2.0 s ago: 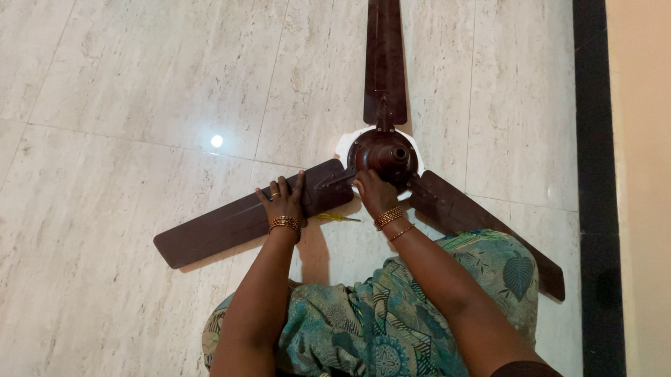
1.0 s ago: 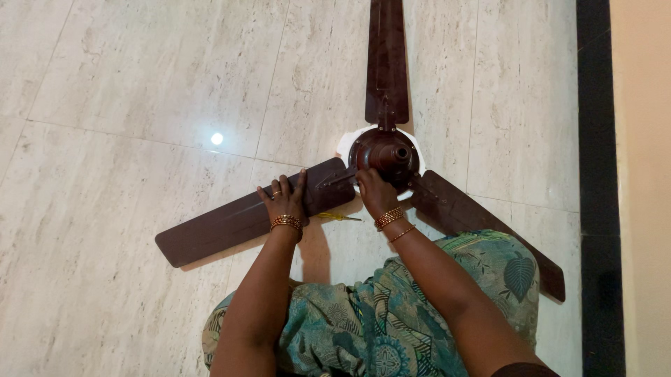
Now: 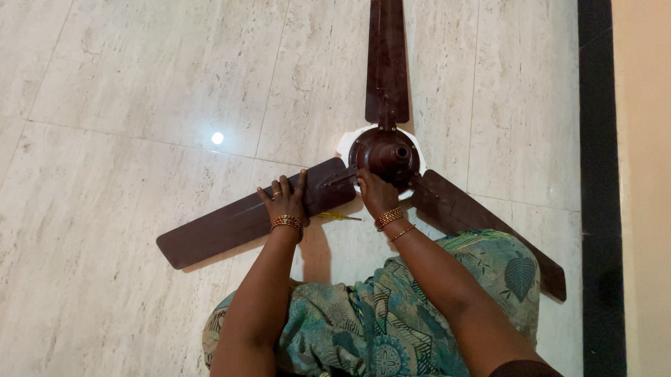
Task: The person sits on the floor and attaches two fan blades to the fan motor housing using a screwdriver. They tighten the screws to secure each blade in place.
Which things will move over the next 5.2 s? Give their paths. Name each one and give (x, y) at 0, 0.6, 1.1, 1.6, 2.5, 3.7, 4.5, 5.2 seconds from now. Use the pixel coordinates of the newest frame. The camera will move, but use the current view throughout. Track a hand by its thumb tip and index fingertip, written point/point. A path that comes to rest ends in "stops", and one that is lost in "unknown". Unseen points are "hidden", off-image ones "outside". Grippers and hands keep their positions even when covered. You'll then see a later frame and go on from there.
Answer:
yellow-handled screwdriver: (338, 216) (338, 216) (338, 216) (338, 216) (338, 216) (338, 216) (376, 175) (371, 176)
right hand: (357, 179)/(359, 173) (353, 179)/(361, 173) (353, 179)/(360, 174) (355, 179)/(356, 173) (362, 231)/(364, 231) (351, 216)/(347, 209) (373, 179)/(376, 164) (371, 181)/(372, 167)

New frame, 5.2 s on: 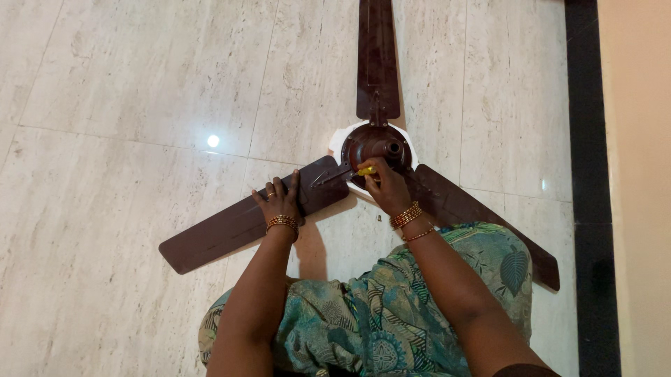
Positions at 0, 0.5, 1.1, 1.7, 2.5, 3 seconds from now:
right hand: (365, 177)/(365, 164) (364, 179)/(361, 165) (366, 182)/(356, 171) (359, 178)/(358, 168) (361, 174)/(352, 153) (362, 175)/(355, 158)

